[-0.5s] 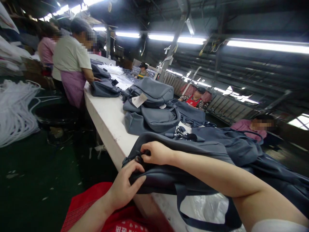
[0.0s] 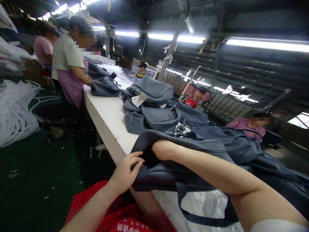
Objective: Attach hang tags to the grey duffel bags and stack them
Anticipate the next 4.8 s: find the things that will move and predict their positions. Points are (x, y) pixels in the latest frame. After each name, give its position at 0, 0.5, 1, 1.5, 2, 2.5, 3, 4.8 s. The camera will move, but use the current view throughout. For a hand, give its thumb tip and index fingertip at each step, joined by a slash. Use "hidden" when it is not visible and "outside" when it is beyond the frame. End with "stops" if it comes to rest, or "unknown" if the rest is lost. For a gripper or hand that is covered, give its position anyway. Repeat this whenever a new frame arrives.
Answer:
grey duffel bag: (181, 166) (177, 164) (178, 163) (178, 166) (182, 166) (186, 180) (182, 170) (172, 156)
left hand: (139, 161)/(142, 161) (125, 156)/(126, 161) (127, 161)/(127, 163) (127, 163)/(127, 164) (152, 164)/(153, 149) (154, 162)/(155, 156) (161, 164)/(157, 169) (140, 140)/(130, 150)
right hand: (155, 155)/(155, 155) (132, 158)/(134, 157) (129, 158)/(132, 157) (132, 163)/(134, 160) (165, 162)/(166, 150) (174, 180)/(174, 173) (220, 161)/(215, 149) (200, 136)/(202, 134)

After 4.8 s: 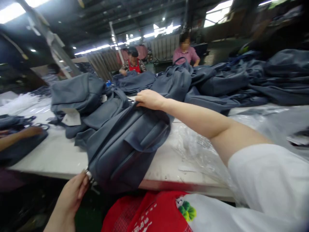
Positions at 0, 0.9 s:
grey duffel bag: (128, 147) (136, 140)
left hand: (84, 170)/(85, 187) (90, 161)/(91, 176)
right hand: (137, 108)/(138, 104) (144, 101)/(145, 100)

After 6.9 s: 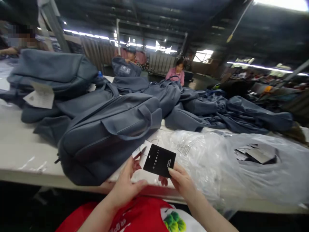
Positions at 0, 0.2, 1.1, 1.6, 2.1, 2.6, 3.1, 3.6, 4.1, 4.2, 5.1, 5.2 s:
grey duffel bag: (111, 137) (111, 137) (111, 137) (111, 137) (111, 137) (111, 137) (111, 137) (111, 137) (111, 137) (111, 137) (125, 127) (125, 126)
black and white hang tags: (159, 160) (148, 162) (146, 162) (143, 165) (143, 174) (145, 184) (145, 183) (138, 187) (112, 191) (107, 189) (115, 150) (116, 150)
left hand: (146, 178)/(141, 152) (137, 173)/(139, 153) (135, 168)/(132, 159) (135, 168)/(135, 166) (141, 181)/(147, 178) (145, 186)/(141, 193) (145, 179)/(143, 164) (138, 169)/(134, 161) (111, 166)/(115, 169) (105, 162)/(109, 165) (118, 130)/(120, 135) (118, 131)/(119, 137)
right hand: (169, 169)/(162, 178) (156, 171)/(153, 181) (153, 164)/(150, 170) (154, 165)/(151, 169) (147, 176)/(144, 176) (148, 161)/(149, 167) (154, 154)/(149, 142) (143, 159)/(138, 144) (117, 147)/(119, 141) (116, 142)/(120, 128) unknown

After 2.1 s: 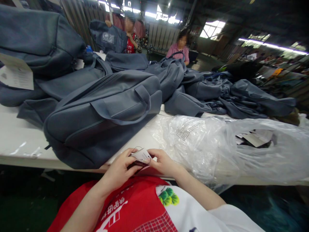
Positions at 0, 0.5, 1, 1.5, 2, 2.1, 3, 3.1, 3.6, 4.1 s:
grey duffel bag: (102, 118) (102, 118) (102, 118) (102, 118) (102, 118) (102, 118) (119, 110) (119, 109) (115, 118) (111, 112)
black and white hang tags: (141, 159) (144, 167) (143, 167) (135, 171) (109, 176) (104, 174) (108, 137) (109, 136) (98, 143) (105, 127)
left hand: (139, 165)/(145, 162) (143, 170)/(139, 176) (143, 163)/(141, 149) (135, 154)/(132, 147) (106, 152)/(112, 154) (99, 149)/(105, 151) (109, 114)/(114, 120) (109, 115)/(113, 122) (92, 102)/(104, 108) (90, 100)/(99, 106)
right hand: (146, 160)/(142, 160) (147, 147)/(147, 152) (152, 140)/(147, 128) (141, 145)/(135, 129) (112, 133)/(115, 126) (110, 127)/(114, 113) unknown

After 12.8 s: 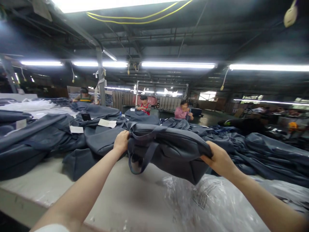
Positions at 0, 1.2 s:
grey duffel bag: (168, 151) (147, 176)
left hand: (130, 135)/(130, 137) (116, 173)/(113, 172)
right hand: (202, 153)/(202, 148) (163, 144)/(161, 138)

